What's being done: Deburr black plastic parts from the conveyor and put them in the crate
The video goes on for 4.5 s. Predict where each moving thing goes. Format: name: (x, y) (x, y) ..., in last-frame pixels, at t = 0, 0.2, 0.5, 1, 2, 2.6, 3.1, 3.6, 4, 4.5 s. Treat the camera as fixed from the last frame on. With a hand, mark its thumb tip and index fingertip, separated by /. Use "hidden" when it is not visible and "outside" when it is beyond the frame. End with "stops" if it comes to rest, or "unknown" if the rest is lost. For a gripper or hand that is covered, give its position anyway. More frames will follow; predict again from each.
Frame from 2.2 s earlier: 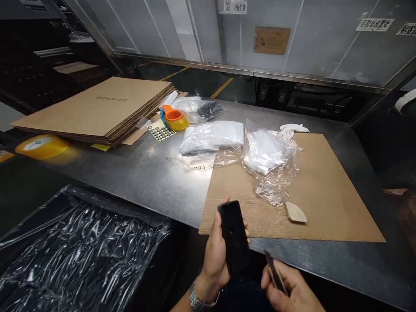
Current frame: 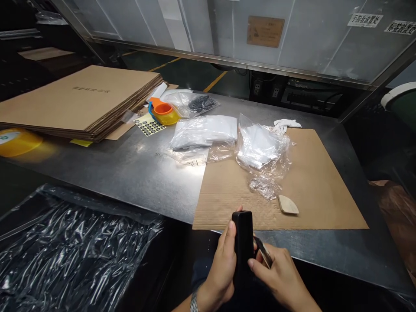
black plastic part: (243, 247) (251, 259) (249, 263) (251, 258) (244, 247) (247, 252) stops
metal utility knife: (263, 252) (273, 229) (285, 227) (277, 229) (273, 245) (262, 250) (262, 250) (261, 251) (262, 241) (261, 246)
left hand: (234, 221)/(239, 211) (242, 226)/(250, 221) (242, 228)/(252, 225) (245, 231)/(250, 224) (245, 242)/(241, 223) (250, 251)/(240, 233) (250, 252)/(243, 234) (250, 252)/(242, 235) (251, 254)/(244, 237) (252, 256)/(243, 238)
right hand: (252, 258)/(261, 268) (258, 233)/(266, 243) (269, 215)/(266, 222) (263, 228)/(260, 235) (279, 255)/(262, 240) (265, 256)/(258, 244) (266, 257)/(258, 243) (266, 257)/(259, 244) (267, 248)/(259, 237) (265, 253)/(257, 239)

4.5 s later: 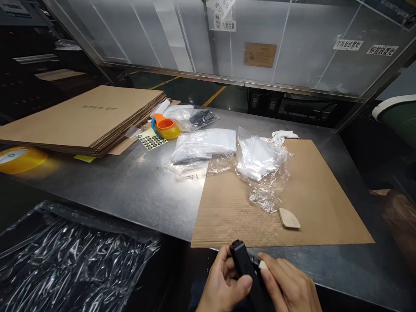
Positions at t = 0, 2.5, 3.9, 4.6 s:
black plastic part: (248, 275) (254, 209) (259, 237) (257, 238)
metal utility knife: (262, 265) (310, 213) stops
small clear plastic bag: hidden (257, 193) (256, 224) (249, 217)
left hand: (251, 278)/(243, 257) (265, 208)/(253, 179) (255, 240)/(252, 244) (235, 220)/(241, 210)
right hand: (266, 274)/(257, 257) (266, 187)/(263, 198) (255, 241)/(261, 243) (257, 228)/(248, 228)

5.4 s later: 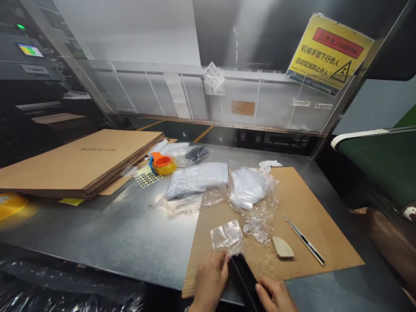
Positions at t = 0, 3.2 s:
left hand: (226, 254)/(230, 259) outside

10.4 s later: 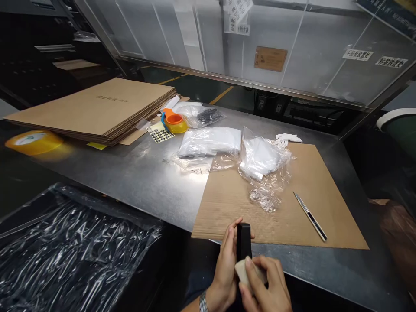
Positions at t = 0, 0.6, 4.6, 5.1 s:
black plastic part: (244, 250) (235, 245) (205, 240) (210, 236)
beige wedge-shaped block: (246, 272) (260, 264) (286, 217) (286, 217)
left hand: (238, 227)/(241, 219) (237, 223)/(237, 217) (178, 241)/(185, 214) (188, 229)/(193, 209)
right hand: (250, 275)/(246, 256) (268, 269)/(261, 253) unknown

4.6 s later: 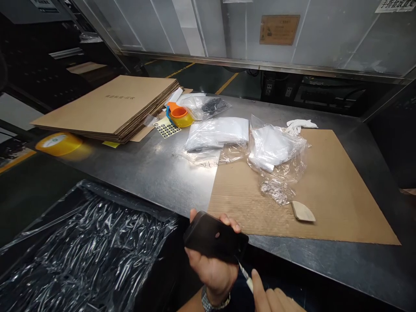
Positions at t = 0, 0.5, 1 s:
black plastic part: (216, 237) (221, 231) (228, 236)
left hand: (188, 239)/(194, 211) (198, 225)/(203, 204) (205, 225)/(216, 203)

